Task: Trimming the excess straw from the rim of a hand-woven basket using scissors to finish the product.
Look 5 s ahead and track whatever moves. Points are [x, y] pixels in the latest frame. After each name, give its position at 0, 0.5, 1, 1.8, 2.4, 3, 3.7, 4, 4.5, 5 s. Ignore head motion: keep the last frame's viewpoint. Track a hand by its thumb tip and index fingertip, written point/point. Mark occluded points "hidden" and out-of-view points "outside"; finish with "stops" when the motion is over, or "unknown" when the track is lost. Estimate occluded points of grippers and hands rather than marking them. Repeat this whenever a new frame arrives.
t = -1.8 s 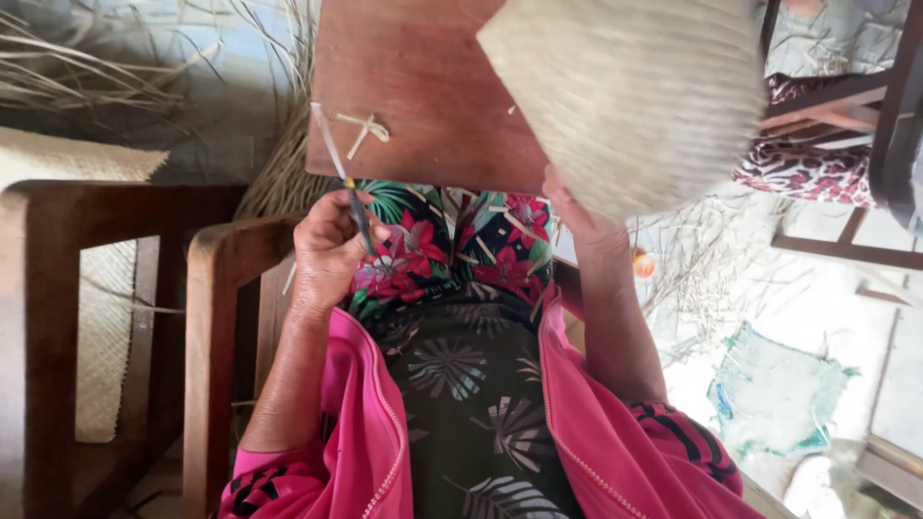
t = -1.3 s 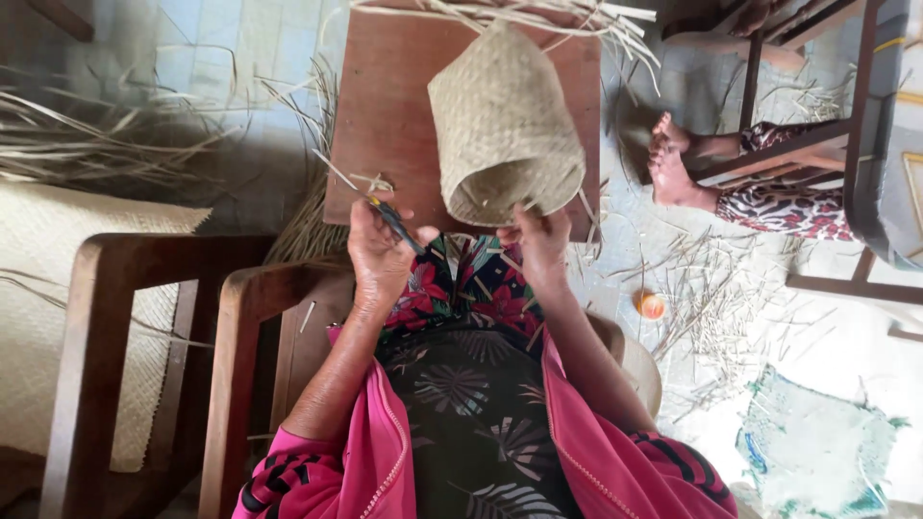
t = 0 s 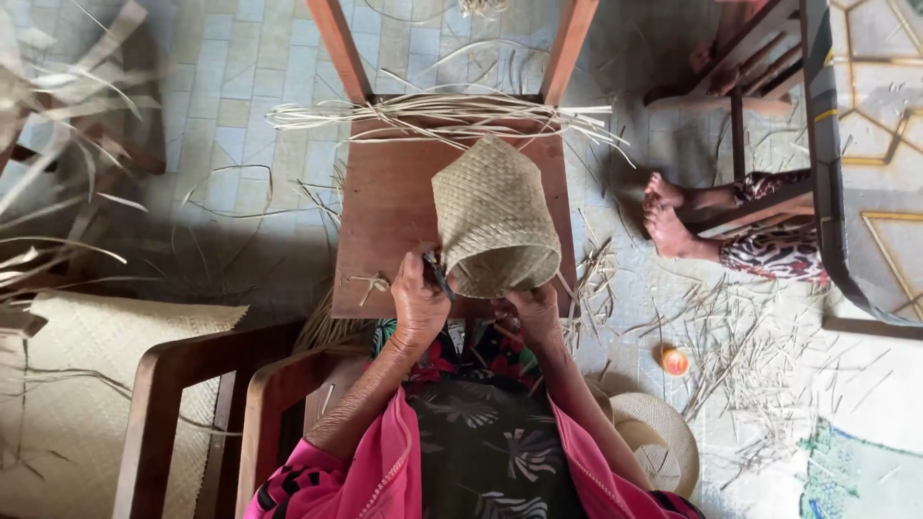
woven straw basket: [495, 219] [484, 234] [458, 232] [455, 238] [461, 290] [436, 271] [446, 288] [426, 293] [428, 287] [489, 244]
black-handled scissors: [433, 268] [427, 297] [391, 297] [371, 291] [390, 293] [375, 298] [383, 296] [366, 312] [388, 343] [356, 277]
left hand: [452, 272]/[427, 246] [442, 302]/[415, 274] [421, 308]/[393, 286] [413, 293]/[375, 277] [425, 308]/[411, 301] [414, 314]/[396, 303] [416, 316]/[404, 295] [398, 329]/[376, 325] [406, 362]/[385, 343] [388, 283]/[356, 259]
right hand: [491, 294]/[501, 291] [492, 288]/[498, 291] [484, 291]/[503, 268] [524, 307]/[522, 281] [513, 278]/[505, 256] [438, 301]/[449, 253] [443, 309]/[459, 265] [430, 290]/[444, 257] [444, 269]/[440, 253] [536, 228]/[546, 203]

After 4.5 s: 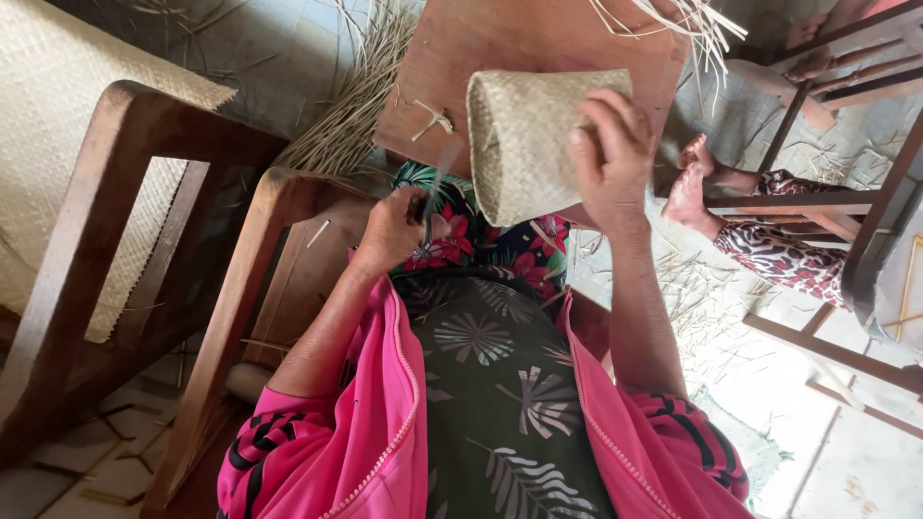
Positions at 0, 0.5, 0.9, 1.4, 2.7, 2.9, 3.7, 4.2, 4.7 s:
woven straw basket: [545, 141] [599, 125] [570, 137] [553, 128] [541, 130] stops
black-handled scissors: [430, 199] [436, 102] [432, 177] [453, 188] [450, 189] [456, 181] [473, 176] [471, 174] [474, 168]
left hand: [445, 226]/[423, 198] [474, 124]/[440, 80] [448, 206]/[418, 186] [473, 203]/[442, 212] [418, 233]/[418, 224] [430, 230]/[439, 228] [458, 221]/[467, 221] [464, 221]/[472, 216] [464, 209]/[471, 207]
right hand: [580, 125]/[579, 105] [671, 124]/[688, 101] [632, 124]/[663, 99] [546, 155]/[554, 123] [617, 97]/[632, 71] stops

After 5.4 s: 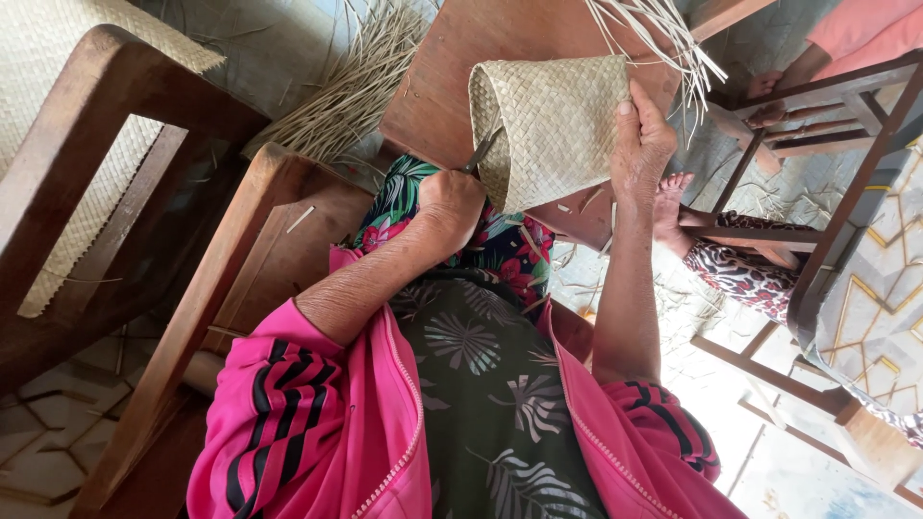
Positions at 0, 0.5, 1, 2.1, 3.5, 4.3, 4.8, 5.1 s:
woven straw basket: [549, 130] [550, 124] [551, 124] [549, 120] [691, 221] [550, 194] [585, 165] [580, 157]
black-handled scissors: [475, 161] [469, 154] [470, 153] [468, 150] [443, 127] [444, 104] [451, 120] [479, 142]
left hand: [462, 207]/[469, 200] [449, 203]/[458, 199] [446, 203]/[448, 199] [448, 200]/[453, 198] [468, 149]/[464, 157] [484, 139]/[464, 107] [483, 159]/[468, 134] [506, 174]/[493, 153]
right hand: [625, 103]/[637, 81] [625, 99]/[634, 78] [624, 97]/[634, 77] [625, 95]/[634, 75] [607, 169]/[603, 151] [617, 170]/[616, 156] [686, 179]/[699, 120] [659, 146]/[663, 133]

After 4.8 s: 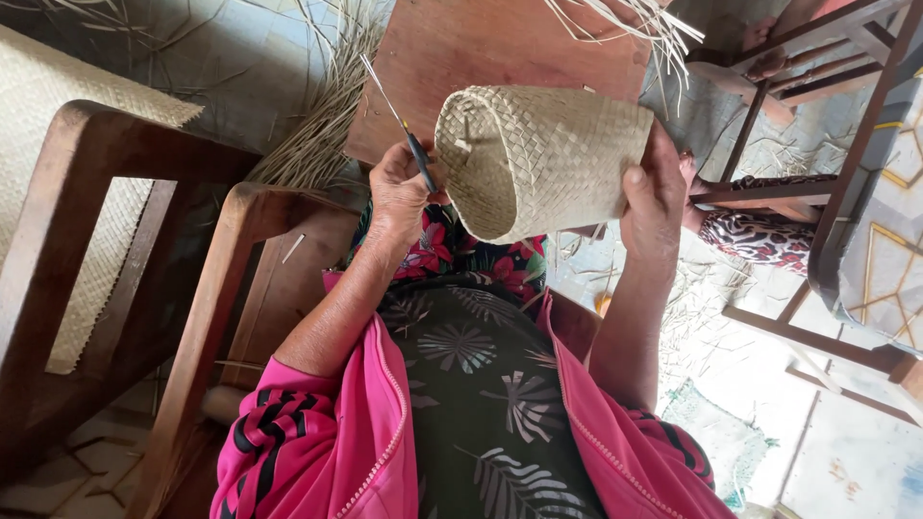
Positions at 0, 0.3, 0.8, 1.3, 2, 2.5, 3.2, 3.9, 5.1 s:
woven straw basket: [539, 159] [543, 148] [523, 154] [522, 158] [522, 151] [522, 150] [523, 148] [521, 144] [654, 126]
black-handled scissors: [408, 134] [443, 150] [417, 206] [452, 237] [432, 207] [448, 196] [451, 193] [446, 189] [393, 182]
left hand: [446, 167]/[428, 145] [475, 177]/[459, 159] [420, 240]/[395, 236] [462, 259]/[433, 266] [405, 250]/[406, 227] [424, 243]/[435, 244] [429, 243]/[439, 240] [426, 234]/[432, 229] [414, 210]/[399, 211]
right hand: [630, 159]/[639, 96] [616, 126]/[622, 111] [584, 122]/[589, 104] [581, 124]/[590, 102] [581, 120]/[587, 102] [582, 120]/[587, 102] [581, 118]/[588, 100] [578, 118]/[584, 98] [605, 138]/[598, 138]

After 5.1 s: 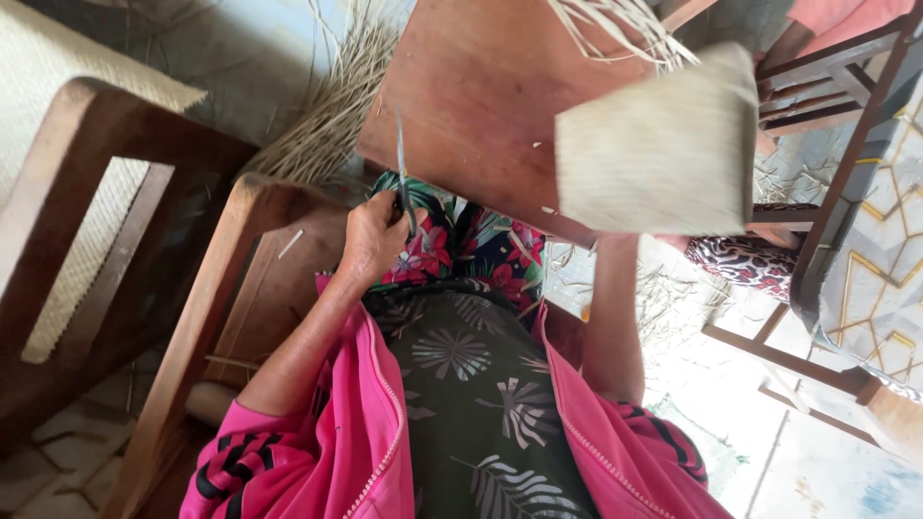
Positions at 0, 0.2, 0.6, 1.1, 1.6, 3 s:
woven straw basket: [659, 148] [688, 187] [611, 172] [544, 224] [575, 127] [568, 134]
black-handled scissors: [402, 185] [423, 186] [430, 169] [491, 142] [460, 140] [462, 145]
left hand: [422, 214]/[406, 214] [438, 214]/[425, 213] [451, 196]/[445, 197] [503, 186]/[484, 148] [491, 167]/[469, 134] [496, 174]/[483, 144]
right hand: [612, 156]/[604, 156] [600, 175]/[595, 172] [594, 171]/[578, 173] [611, 171]/[601, 183] [649, 174]/[600, 142] [632, 192]/[576, 141]

